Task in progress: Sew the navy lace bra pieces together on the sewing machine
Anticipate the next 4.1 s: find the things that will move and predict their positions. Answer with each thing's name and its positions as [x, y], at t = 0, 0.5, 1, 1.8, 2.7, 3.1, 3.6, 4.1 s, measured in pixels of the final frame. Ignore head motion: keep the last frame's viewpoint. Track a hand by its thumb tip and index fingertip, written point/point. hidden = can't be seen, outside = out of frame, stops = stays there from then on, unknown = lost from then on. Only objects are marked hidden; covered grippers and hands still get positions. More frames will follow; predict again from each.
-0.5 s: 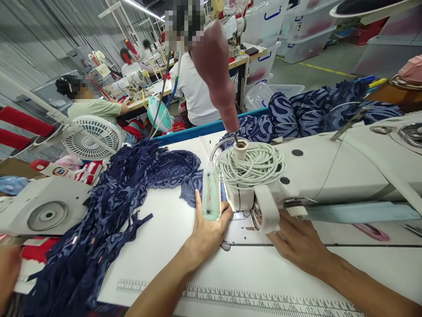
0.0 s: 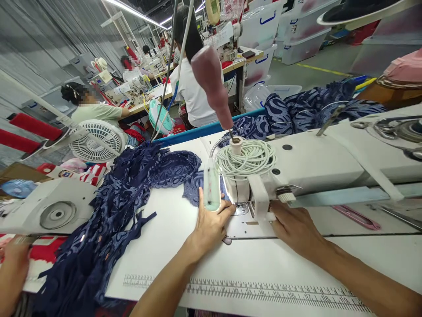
navy lace bra cup: [194, 188] [196, 189] [195, 187] [195, 190] [206, 227] [206, 250] [184, 293] [159, 252]
navy lace bra cup: [177, 167] [177, 167] [177, 167] [177, 167] [177, 167] [177, 167] [172, 169] [207, 279]
left hand: [219, 217]/[236, 209] [220, 222]/[236, 213] [218, 218]/[235, 209] [222, 204]/[229, 204] [220, 248]/[221, 250] [204, 256]/[202, 263] [177, 265]/[176, 270] [198, 258]/[197, 263]
right hand: [276, 211]/[262, 209] [273, 213]/[262, 218] [273, 214]/[266, 224] [268, 211]/[262, 216] [226, 253]/[229, 260] [209, 256]/[213, 263] [175, 172]/[175, 170] [201, 254]/[199, 236]

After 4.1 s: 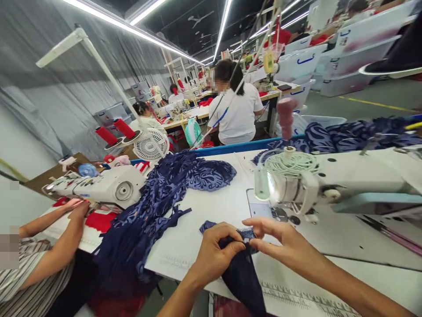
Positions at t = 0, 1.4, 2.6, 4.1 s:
navy lace bra cup: [210, 230] [238, 243] [257, 258] [261, 253]
navy lace bra cup: [243, 276] [241, 293] [256, 272] [258, 270]
left hand: [245, 241]/[244, 245] [238, 270]/[239, 276] [270, 222]/[272, 225] [268, 214]/[268, 216]
right hand: [249, 237]/[243, 227] [251, 274]/[251, 283] [294, 235]/[280, 228] unknown

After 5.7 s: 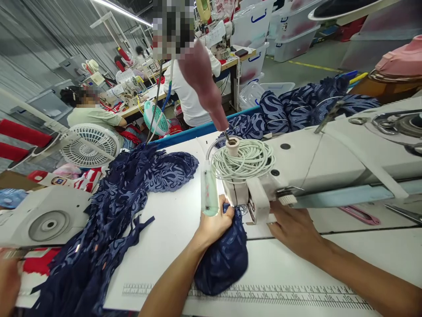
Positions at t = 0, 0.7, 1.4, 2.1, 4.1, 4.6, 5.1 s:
navy lace bra cup: [223, 255] [223, 254] [234, 303] outside [165, 199] stops
navy lace bra cup: [225, 260] [225, 259] [238, 300] outside [177, 168] stops
left hand: [229, 207]/[229, 211] [229, 204]/[232, 202] [227, 236]/[225, 233] [280, 299]/[267, 276] outside unknown

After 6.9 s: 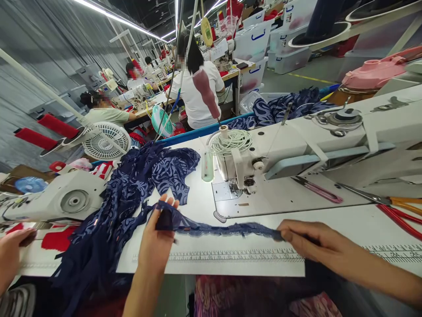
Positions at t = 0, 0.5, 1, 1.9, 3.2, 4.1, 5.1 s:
navy lace and mesh bra band: [234, 230] [243, 225] [246, 225] [242, 221] [246, 220] stops
left hand: [163, 210]/[165, 199] [218, 244]/[215, 222] [266, 265]/[254, 228] [263, 263]/[253, 226] [261, 262]/[250, 230] [261, 261]/[249, 229] [237, 224]/[242, 229]
right hand: [276, 241]/[282, 253] [269, 237]/[277, 245] [282, 223]/[261, 217] [259, 226]/[245, 220] [259, 231]/[246, 221] [259, 229]/[246, 221] [259, 222]/[253, 204]

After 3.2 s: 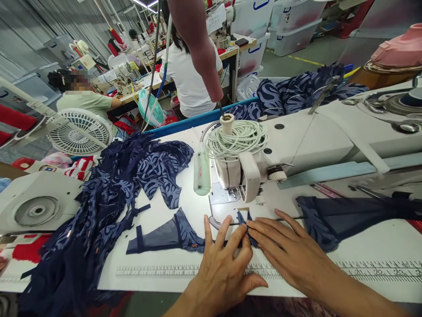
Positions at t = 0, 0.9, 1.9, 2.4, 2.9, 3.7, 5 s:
navy lace and mesh bra band: [247, 229] [246, 232] [251, 234] [257, 248] [267, 267] [275, 306] outside
left hand: [264, 282]/[251, 240] [264, 280]/[250, 240] [237, 236]/[242, 243] [257, 245]/[253, 251] [262, 264]/[255, 264] outside/[260, 303] outside/[272, 314]
right hand: [262, 244]/[246, 231] [263, 243]/[247, 232] [264, 236]/[256, 214] [264, 242]/[254, 219] [266, 263]/[260, 233] [272, 298]/[264, 261] outside/[264, 293]

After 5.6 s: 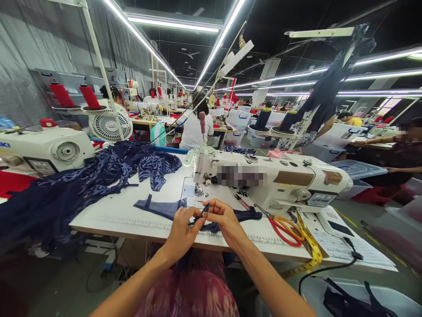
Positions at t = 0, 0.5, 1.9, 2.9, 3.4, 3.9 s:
navy lace and mesh bra band: [206, 220] [202, 213] [201, 206] [199, 208] [196, 204] [198, 203]
left hand: [202, 217]/[203, 220] [199, 207]/[197, 214] [199, 203]/[198, 207] [198, 198]/[194, 206] [197, 196]/[194, 201] [200, 194]/[197, 200]
right hand: [203, 213]/[204, 205] [205, 207]/[206, 202] [206, 191]/[206, 199] [256, 206]/[257, 207] unknown

